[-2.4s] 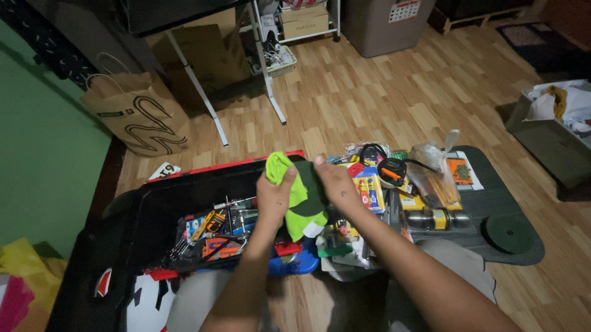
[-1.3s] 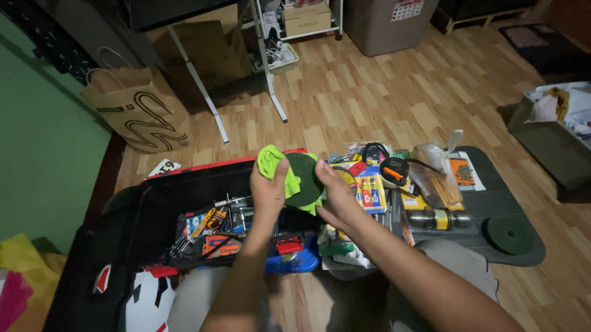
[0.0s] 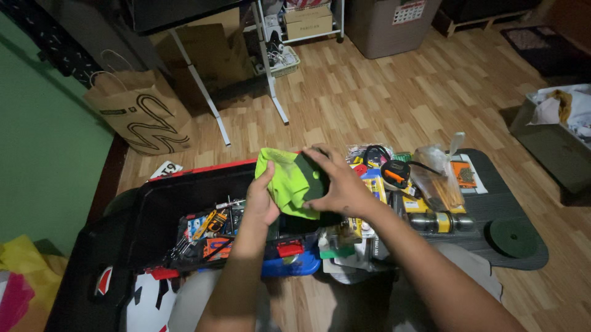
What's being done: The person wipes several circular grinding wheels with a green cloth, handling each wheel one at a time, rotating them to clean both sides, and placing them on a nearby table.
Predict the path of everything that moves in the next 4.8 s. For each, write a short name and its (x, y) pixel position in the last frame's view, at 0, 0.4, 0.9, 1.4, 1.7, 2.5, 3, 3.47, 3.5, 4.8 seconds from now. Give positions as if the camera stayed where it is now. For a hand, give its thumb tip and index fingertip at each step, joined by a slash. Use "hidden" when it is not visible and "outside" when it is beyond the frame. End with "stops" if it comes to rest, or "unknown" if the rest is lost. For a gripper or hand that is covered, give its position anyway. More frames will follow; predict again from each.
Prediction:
lime green cloth: (287, 184) (288, 176) (289, 181) (286, 177) (294, 174) (291, 156) (323, 172) (297, 167) (304, 167) (316, 169)
dark green grinding wheel: (315, 175) (312, 169) (313, 168) (316, 168) (345, 154) (326, 167) (344, 160) (326, 173) (326, 174) (332, 174)
left hand: (270, 162)/(286, 156) (304, 180)/(296, 162) (276, 166)/(286, 160) (276, 185)/(288, 162) (263, 172)/(278, 158) (304, 167)/(295, 151) (340, 206)/(340, 180) (302, 177)/(299, 162) (311, 179)/(303, 159) (318, 184)/(313, 158)
right hand: (307, 207)/(305, 149) (310, 205)/(296, 159) (311, 201)/(296, 169) (317, 199)/(305, 158) (362, 140)/(336, 137) (345, 142)/(316, 149) (356, 142)/(326, 149) (341, 145)/(315, 153) (338, 146)/(313, 153) (344, 144)/(321, 149)

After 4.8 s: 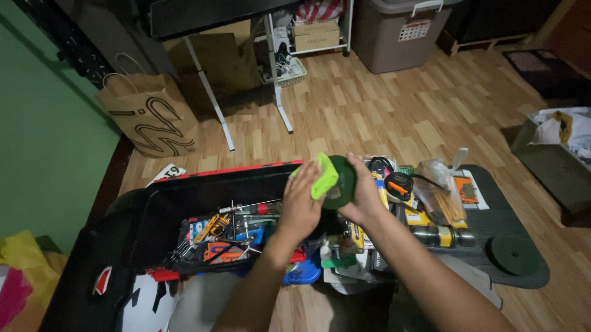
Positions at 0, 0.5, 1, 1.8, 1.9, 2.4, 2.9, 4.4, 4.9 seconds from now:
lime green cloth: (321, 176) (333, 190) (313, 166) (338, 203) (325, 192) (292, 182) (313, 166) (281, 169) (278, 167)
dark green grinding wheel: (337, 182) (362, 163) (345, 169) (367, 162) (371, 159) (366, 158) (335, 185) (358, 170) (348, 173)
left hand: (323, 191)/(319, 165) (331, 197)/(333, 195) (321, 186)/(312, 161) (327, 192)/(335, 187) (302, 182)/(314, 177) (256, 169)/(270, 159) (329, 190)/(325, 166) (249, 168)/(268, 155) (246, 166)/(264, 153)
right hand: (349, 153)/(327, 157) (387, 145)/(364, 138) (370, 146)/(338, 141) (392, 142)/(369, 136) (400, 138)/(373, 132) (393, 142)/(378, 138) (343, 163)/(318, 160) (357, 170)/(348, 164) (365, 150)/(330, 158)

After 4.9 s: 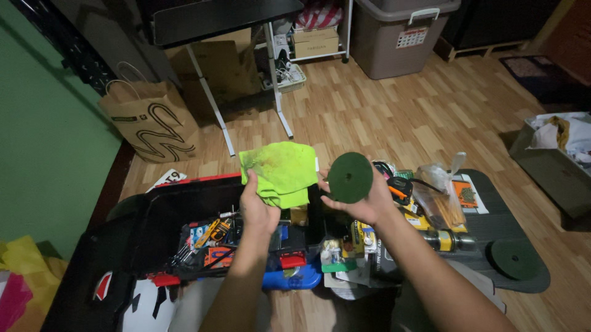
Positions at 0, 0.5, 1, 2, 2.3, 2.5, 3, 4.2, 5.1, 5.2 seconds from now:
lime green cloth: (281, 172) (303, 177) (309, 182) (306, 183) (325, 183) (311, 180) (298, 178) (302, 181) (305, 181) (310, 177)
dark green grinding wheel: (350, 178) (323, 175) (332, 172) (326, 177) (342, 182) (352, 186) (329, 193) (360, 178) (392, 178) (387, 180)
left hand: (249, 170)/(267, 158) (283, 177)/(301, 165) (290, 182)/(309, 169) (291, 187)/(309, 173) (297, 185)/(319, 171) (277, 181)/(292, 164) (288, 184)/(299, 175) (264, 179)/(279, 165) (271, 177)/(287, 164) (285, 179)/(298, 167)
right hand: (367, 155)/(332, 163) (317, 179)/(322, 162) (326, 170)/(334, 158) (319, 183)/(326, 163) (353, 160)/(332, 159) (368, 157)/(333, 158) (342, 166)/(319, 170) (381, 154)/(351, 155) (431, 153)/(383, 149) (424, 155)/(377, 152)

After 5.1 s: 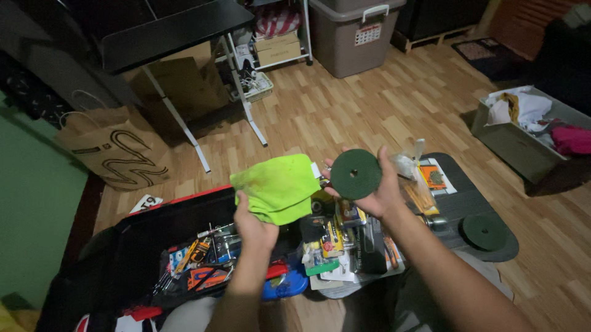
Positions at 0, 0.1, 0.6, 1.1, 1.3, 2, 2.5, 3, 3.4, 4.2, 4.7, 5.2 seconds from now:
lime green cloth: (277, 188) (282, 184) (341, 197) (305, 201) (318, 201) (336, 205) stops
dark green grinding wheel: (356, 174) (351, 177) (356, 175) (387, 168) (390, 167) (411, 166) (479, 176) (520, 210) (512, 227) (501, 230) (499, 231) (494, 230)
left hand: (239, 190)/(254, 175) (253, 190)/(266, 176) (324, 201)/(335, 198) (279, 191)/(293, 182) (296, 185)/(295, 186) (415, 195)/(387, 156) (471, 203)/(456, 163) (509, 231)/(503, 189) (503, 240)/(500, 206) (489, 241)/(488, 212) (486, 242)/(484, 212) (484, 221)/(474, 222)
right hand: (387, 145)/(344, 147) (380, 148)/(339, 151) (372, 159)/(346, 166) (418, 143)/(384, 149) (423, 141)/(385, 147) (447, 149)/(416, 143) (528, 175)/(511, 162) (549, 232)/(553, 210) (525, 251)/(540, 229) (509, 251)/(527, 229) (513, 248)/(532, 234) (516, 238)/(523, 234)

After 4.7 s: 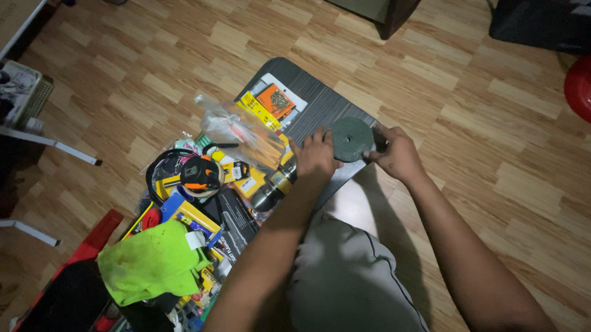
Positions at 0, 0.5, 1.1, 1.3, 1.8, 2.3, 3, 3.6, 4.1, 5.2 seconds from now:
lime green cloth: (152, 264) (152, 264) (152, 264) (152, 264) (152, 264) (146, 257) (107, 284) outside outside outside
black grinding wheel with yellow label: hidden hidden hidden hidden hidden hidden hidden outside outside (100, 309)
left hand: (341, 166)/(327, 130) (332, 140)/(324, 145) (327, 140)/(318, 141) (320, 137)/(312, 138) (136, 230)/(130, 217) (76, 303)/(63, 290) (25, 324)/(10, 316) outside outside outside
right hand: (366, 156)/(377, 126) (366, 140)/(372, 127) (366, 133)/(382, 117) (359, 130)/(365, 135) (230, 266)/(219, 249) outside outside outside outside (116, 296)/(80, 273)

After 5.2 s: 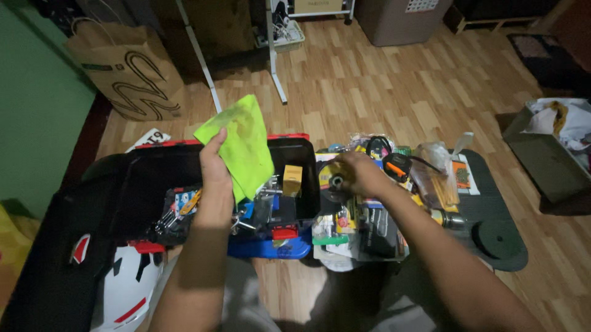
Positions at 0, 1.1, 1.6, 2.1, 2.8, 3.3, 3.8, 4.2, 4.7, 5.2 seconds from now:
lime green cloth: (240, 148) (252, 152) (267, 149) (305, 151) (332, 156) (294, 134) (332, 152) (297, 151) (302, 188) (298, 187)
black grinding wheel with yellow label: (336, 182) (357, 162) (364, 154) (346, 165) (357, 165) (348, 161) (353, 159) (357, 157) (337, 165) (333, 166)
left hand: (223, 129)/(235, 120) (233, 140)/(242, 133) (242, 135)/(260, 129) (338, 160)/(325, 135) (327, 165)/(338, 158) (304, 143)/(307, 130) (359, 177)/(362, 156) (265, 140)/(288, 135) (322, 158)/(317, 159) (318, 155)/(316, 154)
right hand: (338, 184)/(338, 154) (346, 181)/(361, 142) (392, 136)/(349, 133) (356, 147)/(331, 141) (374, 135)/(343, 137) (378, 133)/(339, 137) (370, 139)/(336, 144) (391, 127)/(348, 130) (356, 145)/(344, 150) (347, 160)/(341, 154)

